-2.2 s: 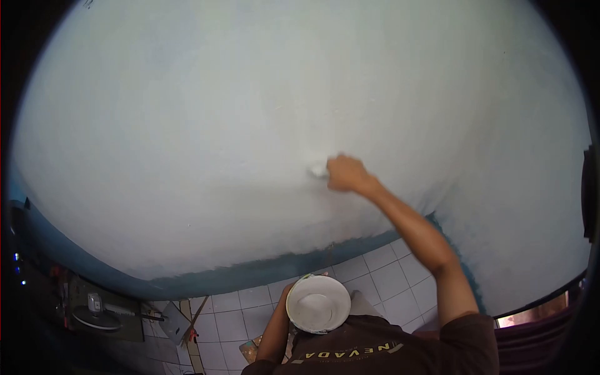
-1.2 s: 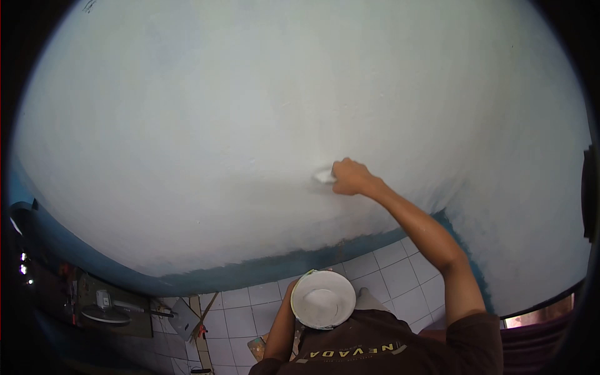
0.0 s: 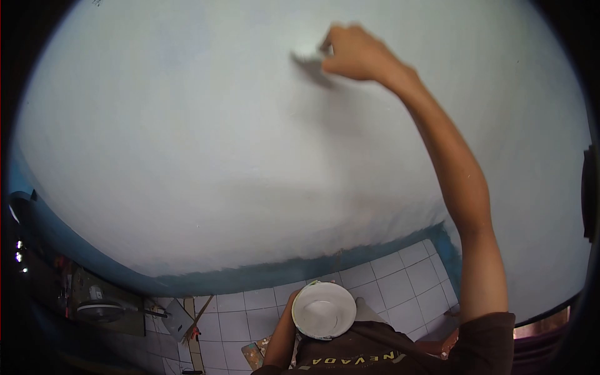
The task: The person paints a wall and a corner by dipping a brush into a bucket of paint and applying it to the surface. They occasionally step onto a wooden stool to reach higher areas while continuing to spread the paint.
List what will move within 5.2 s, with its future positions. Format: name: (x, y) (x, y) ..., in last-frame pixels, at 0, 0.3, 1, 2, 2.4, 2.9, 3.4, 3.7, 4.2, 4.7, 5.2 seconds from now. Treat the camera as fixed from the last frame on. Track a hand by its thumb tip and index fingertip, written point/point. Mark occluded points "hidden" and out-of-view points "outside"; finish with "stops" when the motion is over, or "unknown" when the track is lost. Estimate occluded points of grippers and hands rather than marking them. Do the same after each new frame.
white plastic paint bucket: (323, 310) (323, 310) (324, 310) (324, 311) (324, 312) (324, 311) (324, 310) (334, 302) (353, 307) (379, 312) (387, 329)
wide paint-covered brush: (309, 53) (318, 50) (326, 92) (337, 144) (336, 201) (348, 147) (341, 225) (337, 170) (351, 238) (393, 301) (387, 325)
left hand: (323, 286)/(334, 287) (322, 286)/(333, 287) (323, 286)/(334, 286) (316, 286)/(330, 287) (322, 287)/(331, 289) (321, 288)/(331, 287) (329, 289)/(335, 288) (327, 281)/(333, 279) (345, 285)/(352, 282) (385, 286)/(388, 283) (400, 308)/(405, 308)
right hand: (333, 67)/(332, 54) (331, 87)/(326, 57) (346, 110)/(346, 103) (344, 156)/(341, 166) (338, 209)/(335, 221) (348, 164)/(346, 181) (340, 226)/(337, 235) (343, 187)/(339, 200) (361, 245)/(358, 253) (410, 297)/(402, 296) (397, 328)/(400, 330)

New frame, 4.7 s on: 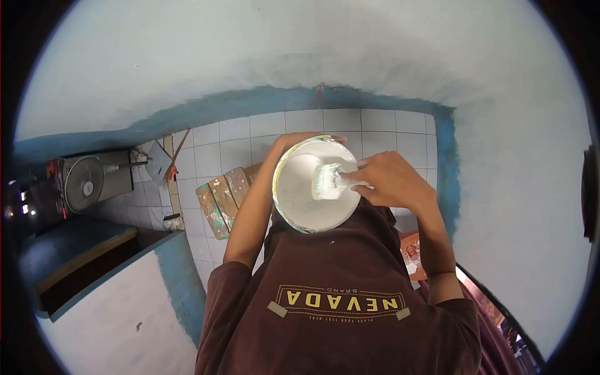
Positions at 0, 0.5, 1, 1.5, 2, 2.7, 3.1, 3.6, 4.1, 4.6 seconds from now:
white plastic paint bucket: (315, 186) (319, 216) (342, 220) (439, 217) (446, 212) (449, 209) (446, 203) (435, 199) (438, 202) (433, 216)
wide paint-covered brush: (331, 182) (321, 209) (339, 222) (417, 209) (458, 199) (457, 217) (448, 212) (438, 204) (448, 194) (448, 203)
left hand: (334, 151)/(343, 148) (345, 194)/(353, 197) (368, 197)/(369, 207) (466, 195)/(458, 202) (469, 181)/(460, 192) (473, 183)/(464, 195) (471, 177)/(463, 186) (459, 174)/(452, 183) (464, 173)/(454, 181) (458, 184)/(449, 195)
right hand: (359, 187)/(349, 179) (332, 221)/(336, 223) (352, 232)/(355, 233) (427, 223)/(424, 223) (467, 214)/(463, 211) (466, 225)/(463, 223) (460, 221)/(456, 219) (451, 213)/(446, 212) (457, 211)/(452, 210) (457, 217)/(451, 216)

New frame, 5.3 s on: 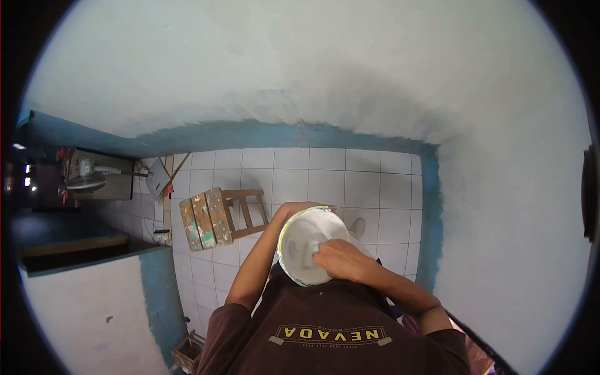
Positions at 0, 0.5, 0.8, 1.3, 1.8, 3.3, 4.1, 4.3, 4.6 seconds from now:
white plastic paint bucket: (313, 246) (249, 236) (239, 226) (220, 182) (232, 170) (232, 177) (236, 181) (227, 176) (215, 173)
wide paint-covered brush: (314, 248) (232, 239) (232, 217) (220, 193) (206, 159) (220, 173) (219, 175) (227, 171) (244, 156)
left hand: (335, 209)/(333, 224) (272, 205)/(273, 221) (264, 196)/(262, 209) (238, 156)/(247, 157) (252, 147)/(259, 154) (249, 147)/(261, 153) (260, 156)/(272, 162) (248, 151)/(254, 155) (231, 137)/(233, 151)
right hand: (326, 260)/(323, 260) (241, 253)/(239, 248) (236, 233)/(237, 227) (233, 199)/(231, 197) (213, 175)/(213, 160) (230, 184)/(235, 172) (230, 186)/(235, 172) (240, 184)/(247, 171) (251, 170)/(256, 165)

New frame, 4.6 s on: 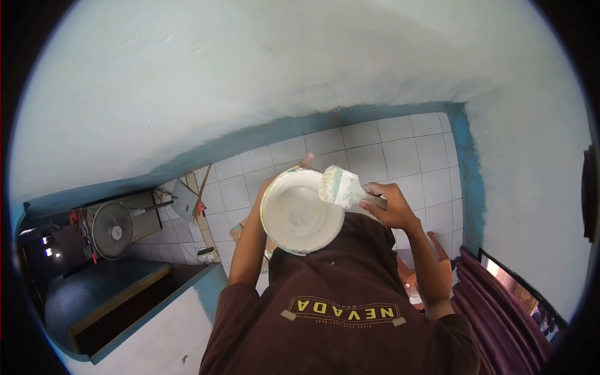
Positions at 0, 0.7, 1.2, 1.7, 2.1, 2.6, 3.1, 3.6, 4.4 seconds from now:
white plastic paint bucket: (302, 210) (277, 210) (289, 197) (287, 190) (285, 196) (262, 209) (291, 188) (321, 183) (322, 179)
wide paint-covered brush: (344, 189) (259, 201) (270, 188) (284, 186) (268, 191) (285, 206) (350, 132) (338, 111) (339, 116)
left hand: (307, 163)/(314, 179) (258, 159)/(270, 157) (257, 137)/(278, 146) (268, 142)/(289, 156) (278, 146)/(289, 157) (239, 206)/(246, 192) (272, 194)/(272, 186) (313, 190)/(309, 189) (313, 189)/(309, 186)
right hand: (361, 206)/(361, 196) (270, 217)/(283, 210) (283, 202)/(296, 194) (300, 200)/(308, 186) (282, 204)/(289, 185) (304, 216)/(308, 201) (356, 145)/(355, 151) (341, 114)/(343, 119) (339, 117)/(338, 125)

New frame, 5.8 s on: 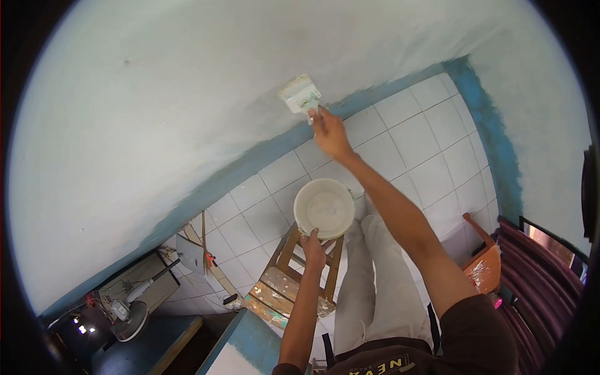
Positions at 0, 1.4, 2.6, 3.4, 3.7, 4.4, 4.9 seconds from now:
white plastic paint bucket: (324, 209) (332, 203) (336, 202) (327, 211) (315, 216) (324, 210) (323, 216)
wide paint-covered brush: (302, 97) (329, 114) (330, 110) (301, 65) (315, 112) (294, 84) (305, 117)
left hand: (318, 228)/(311, 222) (327, 220)/(318, 217) (330, 218)/(321, 215) (323, 230)/(314, 222) (312, 235)/(305, 230) (322, 230)/(318, 226) (324, 235)/(318, 232)
right hand: (310, 114)/(313, 122) (333, 123)/(336, 134) (334, 119)/(336, 128) (311, 91)/(316, 121) (318, 120)/(320, 135) (301, 101)/(304, 119) (310, 119)/(314, 132)

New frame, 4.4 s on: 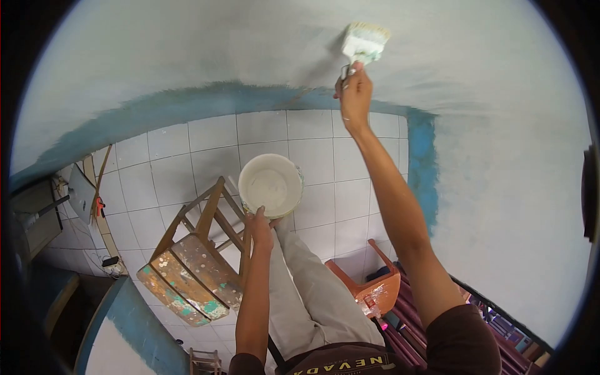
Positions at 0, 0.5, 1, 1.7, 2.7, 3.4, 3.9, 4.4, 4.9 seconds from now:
white plastic paint bucket: (270, 186) (263, 193) (261, 184) (253, 183) (249, 185) (250, 194) (248, 185) (256, 192) (256, 196)
wide paint-covered brush: (364, 46) (318, 81) (348, 45) (396, 13) (326, 37) (389, 7) (288, 93) (309, 73) (281, 107)
left hand: (263, 207)/(254, 202) (259, 214)/(249, 209) (256, 208)/(246, 202) (249, 204)/(238, 196) (242, 208)/(234, 199) (241, 215)/(233, 208) (241, 207)/(234, 202) (250, 213)/(239, 207) (252, 216)/(241, 211)
right hand: (359, 63)/(341, 80) (321, 85)/(317, 99) (342, 62)/(329, 82) (395, 39)/(365, 75) (322, 55)/(305, 71) (366, 36)/(338, 66) (288, 99)/(282, 113) (303, 93)/(294, 110) (283, 105)/(278, 119)

